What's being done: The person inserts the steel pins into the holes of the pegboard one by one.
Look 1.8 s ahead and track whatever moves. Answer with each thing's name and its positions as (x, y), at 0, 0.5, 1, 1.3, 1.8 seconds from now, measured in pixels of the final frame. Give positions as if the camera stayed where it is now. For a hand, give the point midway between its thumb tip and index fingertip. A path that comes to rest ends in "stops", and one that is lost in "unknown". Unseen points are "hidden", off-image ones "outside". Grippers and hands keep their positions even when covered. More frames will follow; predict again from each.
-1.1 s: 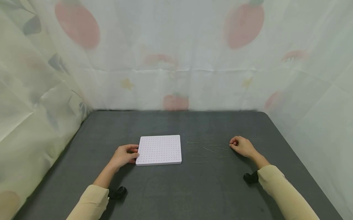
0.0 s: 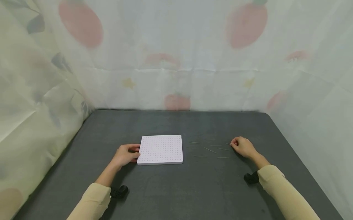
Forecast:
thin steel pin: (229, 144) (227, 139) (219, 134) (212, 132) (197, 133)
right hand: (228, 146) (225, 139) (217, 134) (209, 132) (194, 132)

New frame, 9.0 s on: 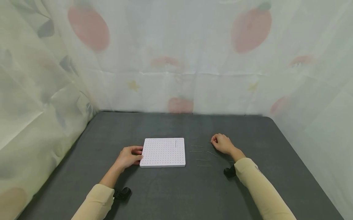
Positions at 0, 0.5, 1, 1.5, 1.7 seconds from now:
thin steel pin: (211, 142) (210, 139) (206, 137) (200, 136) (196, 137)
right hand: (208, 142) (207, 138) (204, 136) (197, 136) (193, 136)

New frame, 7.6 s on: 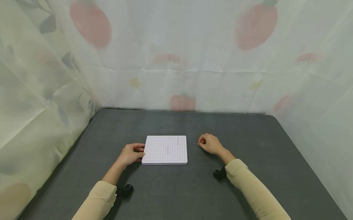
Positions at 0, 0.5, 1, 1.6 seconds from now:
right hand: (196, 145) (196, 145) (195, 143) (191, 139)

